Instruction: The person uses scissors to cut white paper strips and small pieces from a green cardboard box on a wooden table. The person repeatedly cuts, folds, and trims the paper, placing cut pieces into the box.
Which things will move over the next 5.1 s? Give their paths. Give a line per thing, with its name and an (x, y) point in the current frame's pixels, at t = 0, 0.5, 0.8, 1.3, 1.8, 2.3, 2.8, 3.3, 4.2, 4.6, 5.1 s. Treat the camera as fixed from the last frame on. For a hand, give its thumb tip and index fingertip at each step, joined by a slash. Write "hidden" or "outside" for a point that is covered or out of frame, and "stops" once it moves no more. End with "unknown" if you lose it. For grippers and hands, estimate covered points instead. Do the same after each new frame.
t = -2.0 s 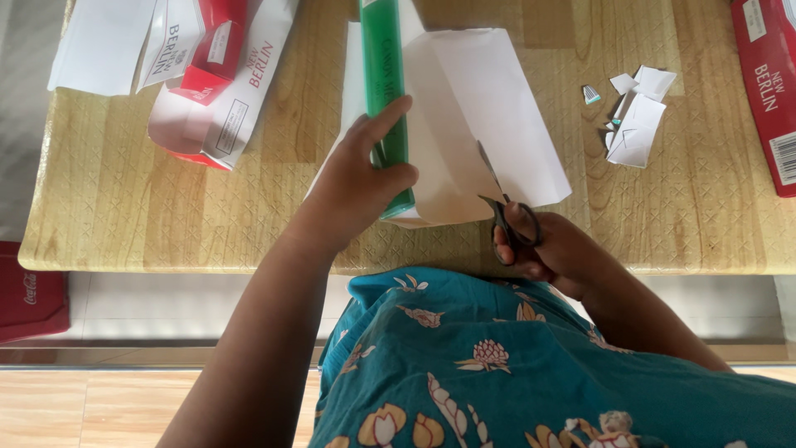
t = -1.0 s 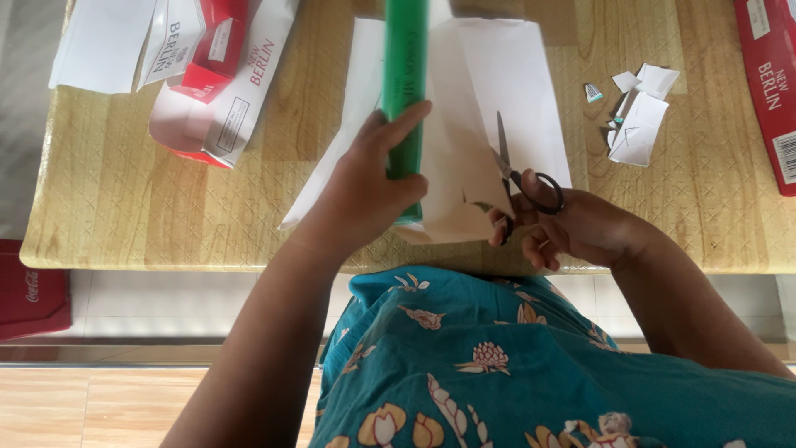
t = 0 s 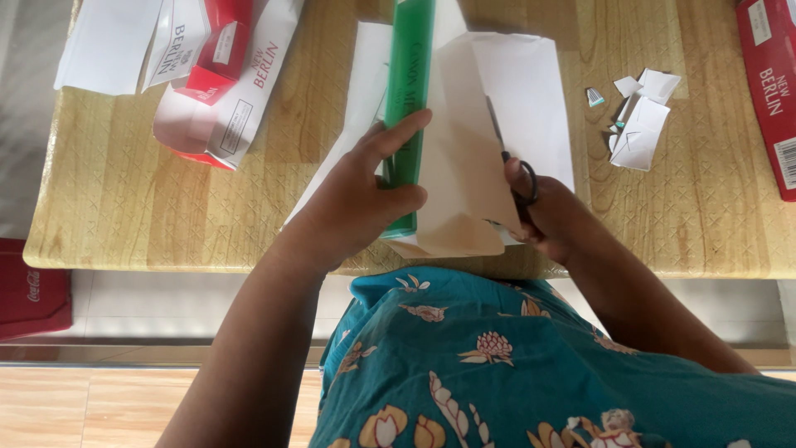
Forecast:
black-handled scissors: (507, 159) (505, 149) (506, 139) (510, 124) (516, 115) (540, 99) (539, 129) (590, 151) (506, 192) stops
green cardboard box: (440, 129) (441, 132) (444, 139) (449, 142) (451, 150) (415, 118) (443, 109) (514, 34) (496, 24) (493, 36) (493, 36)
bunch of small white paper pieces: hidden hidden hidden hidden hidden hidden hidden hidden (392, 132) (399, 141) (435, 152)
left hand: (423, 198)/(428, 112) (418, 203)/(418, 117) (417, 207)/(422, 122) (411, 217)/(420, 134) (412, 222)/(426, 136) (374, 177)/(336, 79) (412, 166)/(390, 123) (491, 78)/(466, 74) (441, 182)/(434, 151) (403, 164)/(375, 134) (432, 158)/(427, 141)
right hand: (518, 157)/(504, 204) (516, 142)/(497, 184) (521, 131)/(492, 183) (521, 113)/(498, 162) (525, 101)/(504, 146) (554, 96)/(518, 140) (507, 158)/(510, 163) (577, 159)/(559, 169) (567, 51)/(568, 48) (544, 115)/(553, 91) (480, 155)/(486, 123)

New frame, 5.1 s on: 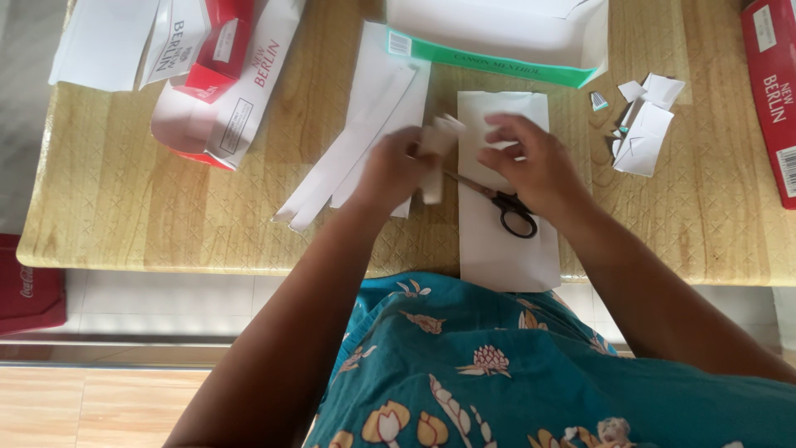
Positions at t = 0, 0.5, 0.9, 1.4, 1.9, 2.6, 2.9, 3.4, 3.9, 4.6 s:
black-handled scissors: (504, 202) (504, 202) (504, 202) (504, 202) (504, 202) (504, 202) (504, 202) (567, 162) (538, 142) (544, 189)
green cardboard box: (498, 37) (498, 37) (498, 37) (498, 37) (500, 16) (487, 29) stops
wide white cardboard panel: (507, 190) (507, 190) (507, 190) (507, 190) (507, 190) (507, 190) (507, 190) (507, 190) (505, 155) (498, 168)
narrow white cardboard panel: (382, 118) (382, 118) (382, 118) (383, 123) (375, 153) (408, 157) (412, 156) (405, 162) (403, 158) (399, 160)
long white paper strips: (352, 149) (352, 149) (352, 149) (352, 151) (339, 175) (357, 163) (361, 165) (366, 163) (363, 161) (337, 144)
bunch of small white paper pieces: (437, 152) (466, 152) (491, 41) stops
left hand: (433, 158)/(429, 140) (454, 165)/(446, 149) (413, 159)/(405, 133) (405, 196)/(394, 141) (397, 229)/(385, 172) (397, 224)/(406, 173) (406, 210)/(422, 153) (377, 188)/(362, 142) (367, 178)/(379, 140) (351, 144)/(346, 119)
right hand: (481, 155)/(488, 123) (494, 146)/(492, 134) (566, 42)/(581, 11) (551, 137)/(580, 109) (552, 29)/(560, 31) (553, 61)/(563, 41) (495, 195)/(503, 157) (553, 173)/(569, 148) (500, 166)/(548, 147) (549, 157)/(530, 156)

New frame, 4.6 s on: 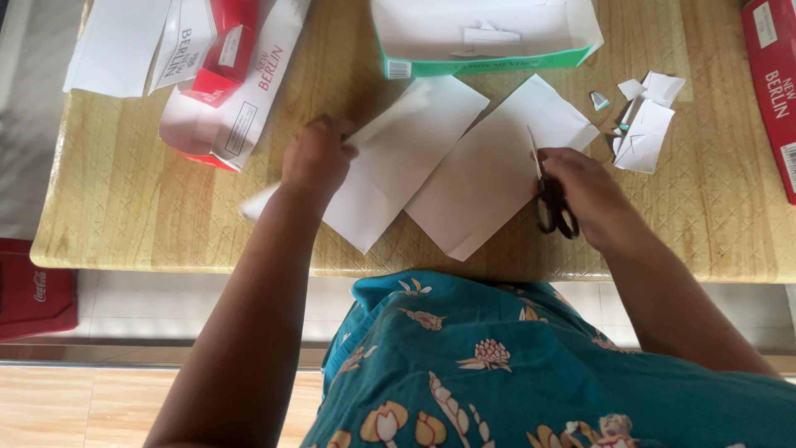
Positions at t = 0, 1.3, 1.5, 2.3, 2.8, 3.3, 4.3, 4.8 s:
black-handled scissors: (546, 189) (556, 199) (556, 199) (556, 199) (556, 199) (557, 189) (491, 207) (495, 202)
long white paper strips: (342, 147) (471, 178) (470, 181) (472, 171) (462, 162) (383, 168) (421, 157) (430, 159)
left hand: (354, 147)/(350, 123) (368, 172)/(368, 168) (373, 175)/(375, 167) (373, 171)/(372, 165) (379, 148)/(377, 140) (416, 159)/(424, 148) (458, 151)/(462, 143) (463, 154)/(465, 141)
right hand: (551, 159)/(533, 158) (577, 161)/(570, 158) (575, 168)/(567, 163) (585, 161)/(581, 155) (568, 167)/(565, 160) (565, 196)/(581, 185) (479, 210)/(472, 227) (485, 203)/(477, 218)

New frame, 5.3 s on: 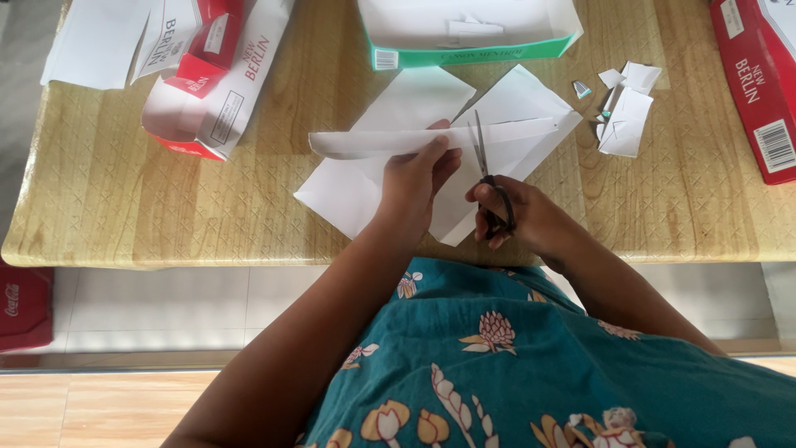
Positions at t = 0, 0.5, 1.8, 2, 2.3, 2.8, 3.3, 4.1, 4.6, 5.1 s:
black-handled scissors: (489, 183) (490, 183) (506, 176) (505, 176) (504, 176) (509, 182) (485, 194) (490, 190) (549, 178) (539, 189)
long white paper strips: (430, 138) (432, 139) (450, 145) (449, 145) (449, 145) (415, 149) (477, 149) (477, 153) (414, 154) (405, 162)
left hand: (440, 140)/(446, 128) (441, 140)/(449, 131) (350, 148)/(355, 145) (352, 155)/(356, 145) (352, 157)/(355, 149) (347, 158)/(351, 150) (411, 156)/(414, 149) (413, 158)/(416, 151) (390, 153)/(394, 141) (380, 155)/(380, 133)
right hand: (479, 184)/(469, 204) (479, 182)/(472, 204) (498, 176)/(492, 200) (497, 177)/(491, 201) (496, 176)/(490, 201) (509, 176)/(494, 203) (483, 195)/(472, 223) (484, 194)/(481, 221) (545, 213)/(564, 202) (559, 203)/(538, 176)

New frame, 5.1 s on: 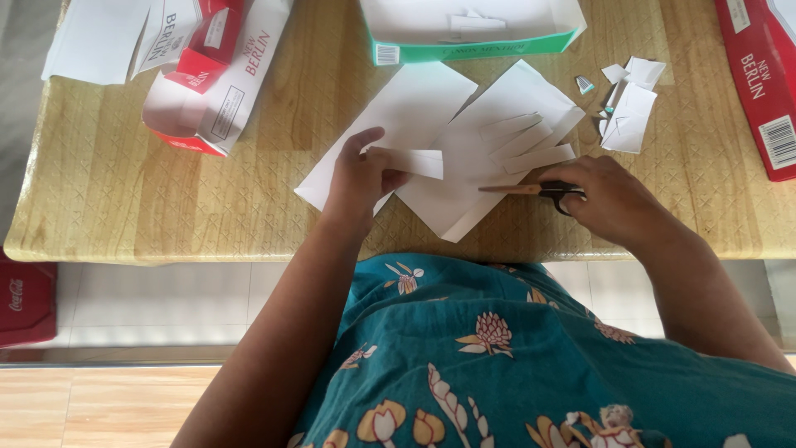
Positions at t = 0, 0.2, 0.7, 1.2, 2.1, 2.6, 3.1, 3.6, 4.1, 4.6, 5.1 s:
long white paper strips: (408, 162) (408, 161) (434, 180) (435, 181) (446, 179) hidden hidden hidden hidden hidden hidden
bunch of short green-and-white strips: (525, 142) (525, 142) (522, 140) (527, 121) (490, 146) (441, 170) (423, 169) (423, 143) (426, 138) (484, 49) (493, 20)
left hand: (383, 155)/(383, 133) (384, 154)/(382, 131) (411, 163)/(414, 136) (417, 159)/(427, 140) (436, 146)/(449, 140) (432, 143)/(443, 147) (419, 153)/(420, 135) (418, 123)/(410, 94) (423, 132)/(400, 104) (432, 139)/(395, 99) (377, 176)/(336, 119)
right hand: (563, 203)/(542, 176) (562, 178)/(549, 165) (538, 167)/(522, 118) (535, 128)/(546, 120) (494, 132)/(492, 129) (518, 69)/(518, 66) (508, 79)/(513, 66) (485, 104)/(483, 105) (460, 151)/(452, 136) (521, 74)/(517, 53) (498, 147)/(500, 114)

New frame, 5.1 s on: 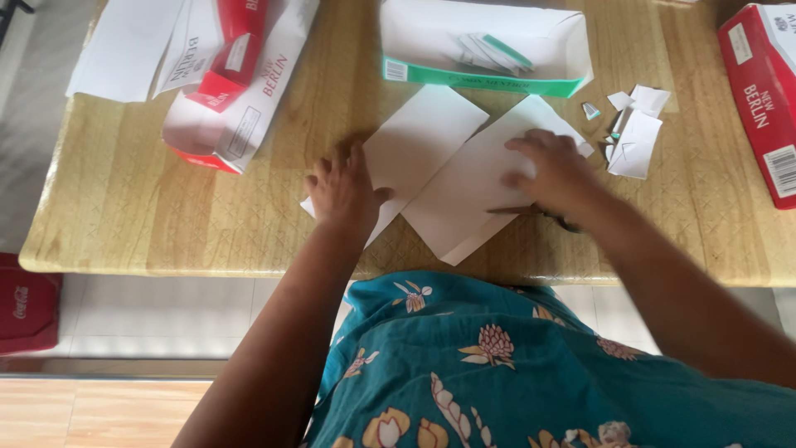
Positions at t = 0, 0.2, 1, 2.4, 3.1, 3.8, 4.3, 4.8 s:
black-handled scissors: (537, 210) (537, 210) (581, 224) (568, 162) (531, 219) (577, 245) (529, 253) (508, 237)
wide white cardboard panel: (495, 177) (500, 182) (517, 193) (459, 198) (472, 199) (468, 142) (442, 128) (432, 126)
narrow white cardboard panel: (398, 162) (399, 170) (363, 202) stops
left hand: (391, 197)/(355, 142) (376, 191)/(354, 150) (464, 210)/(437, 175) (427, 219)/(423, 202) (448, 205)/(456, 204) (434, 200)/(448, 195) (422, 182)/(437, 178) (418, 182)/(431, 177)
right hand: (510, 175)/(512, 144) (508, 190)/(512, 150) (576, 216)/(584, 208) (560, 153)/(558, 151) (501, 218)/(504, 210) (560, 207)/(526, 231) (522, 241)/(502, 269) (501, 229)/(488, 251)

